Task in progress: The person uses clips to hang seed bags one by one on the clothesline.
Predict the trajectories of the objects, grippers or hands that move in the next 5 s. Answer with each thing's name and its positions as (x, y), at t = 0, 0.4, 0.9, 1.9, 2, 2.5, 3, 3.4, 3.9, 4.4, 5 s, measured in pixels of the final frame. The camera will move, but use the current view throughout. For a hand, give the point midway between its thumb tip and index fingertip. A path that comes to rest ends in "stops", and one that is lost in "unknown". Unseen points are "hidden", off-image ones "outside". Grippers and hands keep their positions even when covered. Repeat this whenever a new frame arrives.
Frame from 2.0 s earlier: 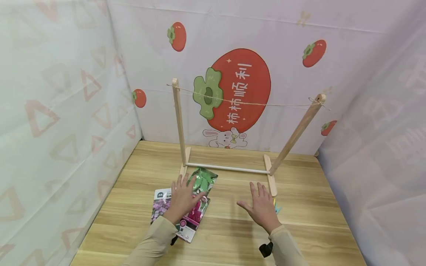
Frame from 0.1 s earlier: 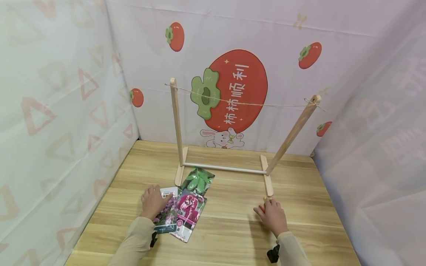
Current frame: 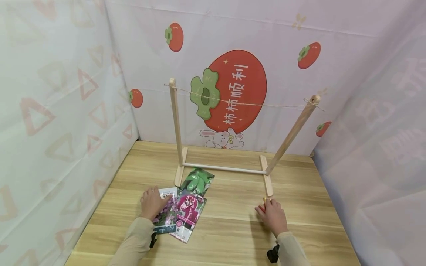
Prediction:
purple flower seed packet: (166, 211) (166, 211) (167, 209) (165, 208) (165, 208) (164, 208) (163, 209) (164, 209) (163, 204) (163, 198) (164, 195)
red clothespin: hidden (264, 207) (264, 207) (262, 209) (262, 209) (261, 209) (261, 209) (261, 209) (262, 205) (262, 202) (262, 196)
left hand: (162, 194) (161, 199) (160, 202) (156, 198) (156, 198) (155, 196) (156, 196) (155, 195) (155, 189) (153, 184) (151, 179)
right hand: (262, 210) (263, 212) (264, 212) (261, 215) (261, 215) (259, 214) (261, 215) (260, 215) (261, 212) (260, 207) (258, 198)

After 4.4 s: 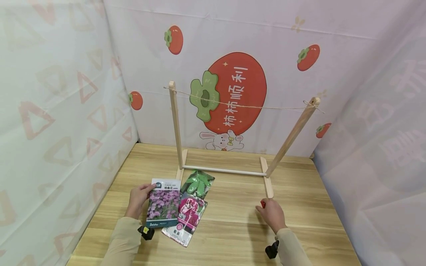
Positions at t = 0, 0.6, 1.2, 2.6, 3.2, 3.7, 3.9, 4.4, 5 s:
purple flower seed packet: (163, 202) (164, 199) (165, 193) (170, 178) (176, 167) (179, 160) (180, 158) (185, 149) (190, 138)
red clothespin: (263, 204) (263, 198) (262, 190) (264, 171) (263, 160) (262, 154) (260, 151) (259, 142) (252, 126)
left hand: (153, 187) (151, 181) (152, 177) (156, 161) (162, 150) (166, 144) (167, 141) (170, 131) (175, 120)
right hand: (260, 209) (259, 200) (258, 190) (260, 172) (261, 160) (261, 153) (261, 150) (259, 140) (252, 123)

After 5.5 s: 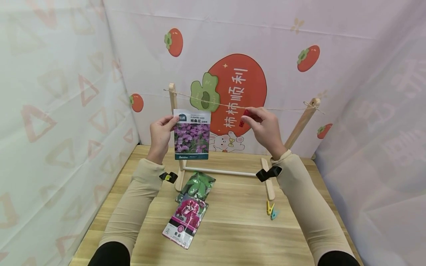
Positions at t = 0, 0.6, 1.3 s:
purple flower seed packet: (192, 134) (193, 128) (195, 126)
red clothespin: (244, 118) (229, 105) (206, 92)
left hand: (178, 116) (178, 110) (181, 108)
right hand: (244, 114) (228, 98) (207, 80)

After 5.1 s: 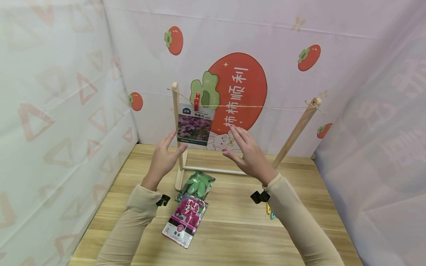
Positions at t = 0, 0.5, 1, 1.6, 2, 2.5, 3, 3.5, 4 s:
left hand: (180, 137) (182, 151) (183, 161) (184, 174) (185, 184) (185, 195) (184, 202) (181, 209) (180, 211)
right hand: (226, 140) (235, 150) (241, 161) (250, 176) (256, 183) (265, 189) (270, 196) (272, 202) (273, 210)

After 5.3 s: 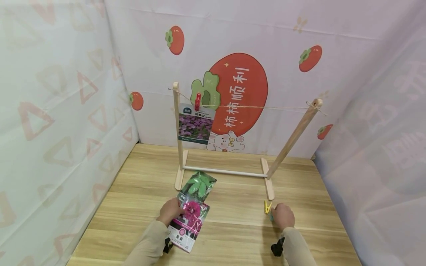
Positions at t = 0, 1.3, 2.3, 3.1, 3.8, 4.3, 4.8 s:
magenta flower seed packet: (188, 224) (189, 223) (192, 206) (191, 199) (192, 194) stops
light blue clothespin: (272, 216) hidden (277, 201) (274, 195) (270, 190) (266, 189) (265, 186)
left hand: (181, 213) (185, 211) (185, 196) (183, 190) (184, 187) stops
right hand: (275, 215) (277, 215) (275, 203) (272, 197) (269, 190) (267, 185) (267, 181)

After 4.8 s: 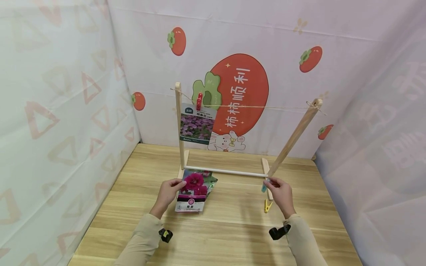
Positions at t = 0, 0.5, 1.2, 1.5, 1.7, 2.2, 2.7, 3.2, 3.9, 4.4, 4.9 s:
magenta flower seed packet: (194, 191) (195, 188) (196, 182) (197, 178) (198, 176) (200, 171) (201, 167) (203, 159) (207, 152) (212, 146) (217, 141)
light blue clothespin: (266, 185) (270, 175) (268, 169) (267, 165) (266, 163) (265, 155) (263, 151) (262, 146) (264, 135) (263, 128) (259, 122)
left hand: (185, 183) (186, 180) (186, 174) (187, 170) (188, 168) (190, 163) (191, 159) (192, 152) (196, 144) (201, 138) (205, 133)
right hand: (267, 181) (272, 171) (269, 164) (269, 160) (269, 158) (268, 149) (266, 145) (265, 140) (268, 127) (267, 120) (263, 114)

